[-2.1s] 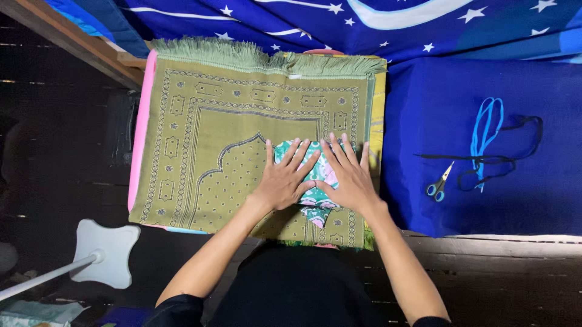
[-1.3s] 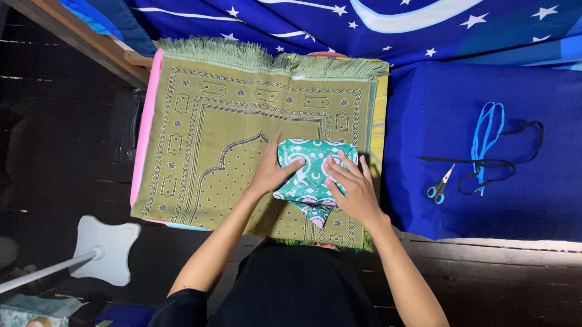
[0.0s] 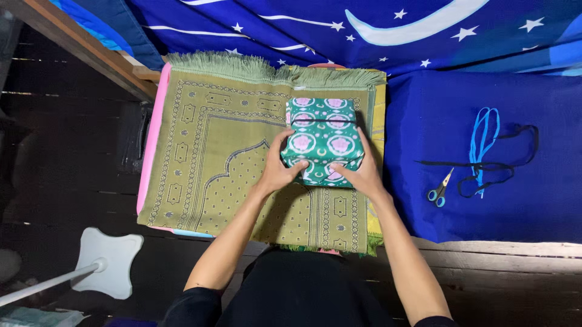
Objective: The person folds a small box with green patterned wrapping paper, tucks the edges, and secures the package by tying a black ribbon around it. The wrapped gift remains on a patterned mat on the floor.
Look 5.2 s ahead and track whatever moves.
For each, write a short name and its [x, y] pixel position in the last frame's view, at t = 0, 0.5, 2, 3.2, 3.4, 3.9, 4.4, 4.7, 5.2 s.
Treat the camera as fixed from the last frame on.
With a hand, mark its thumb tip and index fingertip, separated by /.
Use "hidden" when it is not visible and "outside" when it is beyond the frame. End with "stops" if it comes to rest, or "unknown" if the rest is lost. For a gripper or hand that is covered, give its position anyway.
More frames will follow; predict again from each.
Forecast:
box wrapped in green patterned paper: [322, 143] [319, 144] [320, 145] [322, 159] [324, 162] stops
left hand: [307, 164]/[293, 132] [298, 178]/[292, 147] [276, 154]/[281, 164] [288, 189]/[286, 161] [288, 190]/[293, 165] [276, 172]/[282, 157] [312, 161]/[311, 143] [305, 177]/[314, 172] [315, 173]/[323, 170]
right hand: [332, 166]/[357, 128] [325, 182]/[352, 144] [351, 168]/[344, 168] [346, 191]/[348, 174] [343, 192]/[344, 179] [354, 185]/[359, 171] [348, 169]/[347, 158] [347, 163]/[359, 145] [348, 156]/[370, 126]

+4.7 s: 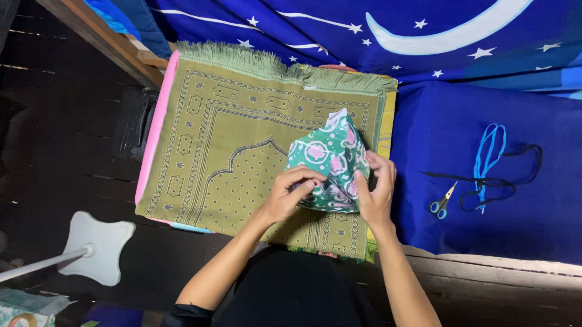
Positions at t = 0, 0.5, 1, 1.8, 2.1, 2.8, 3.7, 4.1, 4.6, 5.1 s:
left hand: [313, 183]/[322, 178] [323, 179]/[331, 176] [348, 194]/[351, 198] [296, 165]/[305, 116] [289, 160]/[292, 115] [294, 144]/[295, 118] [297, 138]/[302, 114] [302, 138]/[304, 115] [307, 163]/[325, 149] [302, 170]/[305, 165]
right hand: [355, 171]/[369, 153] [357, 164]/[382, 135] [382, 172]/[398, 145] [317, 172]/[361, 131] [352, 177]/[368, 134] [385, 163]/[415, 129] [382, 142]/[389, 138] [374, 145]/[382, 147] [354, 181]/[340, 172] [353, 188]/[346, 190]

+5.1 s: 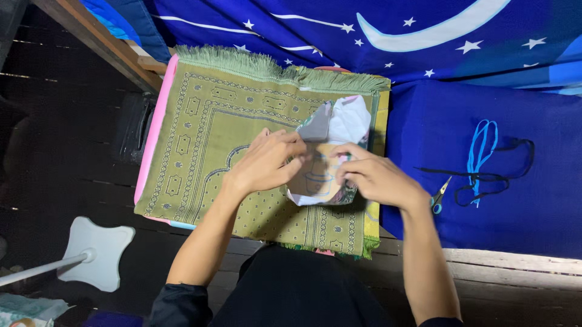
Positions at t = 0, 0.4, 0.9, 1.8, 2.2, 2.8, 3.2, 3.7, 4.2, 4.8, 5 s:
left hand: [299, 162]/[301, 158] [292, 188]/[291, 180] [300, 156]/[308, 148] [304, 182]/[326, 179] [301, 173]/[322, 169] [314, 167]/[327, 166] [305, 177]/[321, 179] [315, 191]/[329, 186] [315, 192]/[326, 188] [317, 197]/[320, 186] [317, 200]/[320, 189]
right hand: [348, 179]/[341, 182] [364, 187]/[359, 183] [374, 186]/[365, 168] [355, 173]/[358, 156] [353, 174]/[353, 160] [351, 172]/[349, 162] [346, 172]/[344, 160] [340, 174]/[337, 163] [333, 172]/[330, 163] [327, 178]/[325, 166] [328, 182]/[324, 168]

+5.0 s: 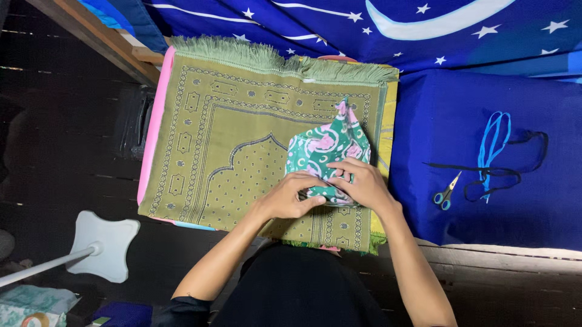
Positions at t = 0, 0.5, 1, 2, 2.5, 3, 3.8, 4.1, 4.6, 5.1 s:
left hand: [322, 202]/[325, 189] [309, 145]/[307, 139] [323, 140]/[311, 142] [316, 159]/[302, 159] [312, 158]/[298, 159] [296, 148]/[296, 132] [333, 141]/[317, 87] [331, 140]/[331, 127] [315, 125]/[329, 115] [312, 125]/[327, 120]
right hand: [334, 181]/[329, 166] [336, 180]/[325, 168] [337, 181]/[321, 169] [342, 165]/[370, 139] [338, 164]/[367, 139] [339, 174]/[327, 165] stops

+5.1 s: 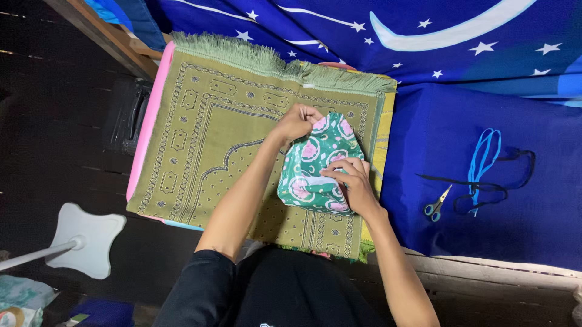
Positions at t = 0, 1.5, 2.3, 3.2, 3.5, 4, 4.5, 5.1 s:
left hand: [309, 129]/[324, 125] [334, 133]/[333, 130] [325, 141]/[327, 134] [329, 133]/[319, 117] [330, 126]/[330, 111] [317, 160]/[305, 130] [317, 158]/[310, 135] [315, 159]/[316, 134]
right hand: [334, 182]/[322, 173] [333, 182]/[323, 174] [331, 180]/[325, 172] [331, 176]/[328, 156] [332, 175]/[327, 158] [338, 166]/[336, 154] [339, 154]/[342, 141] [338, 155]/[339, 142]

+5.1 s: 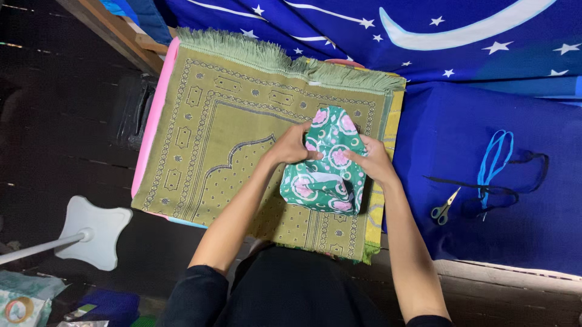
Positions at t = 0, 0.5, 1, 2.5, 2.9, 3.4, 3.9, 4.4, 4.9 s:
left hand: [320, 158]/[321, 132] [320, 157]/[330, 136] [323, 157]/[328, 140] [313, 154]/[341, 148] [311, 138]/[323, 127] [348, 128]/[355, 123] [346, 127]/[341, 126] [344, 127]/[345, 114] [350, 139]/[348, 120]
right hand: [344, 154]/[345, 141] [343, 153]/[343, 139] [340, 157]/[341, 145] [344, 148]/[369, 117] [369, 141]/[377, 115] [363, 145]/[374, 117] [361, 145]/[371, 117] [359, 144]/[367, 118] [358, 144]/[366, 119]

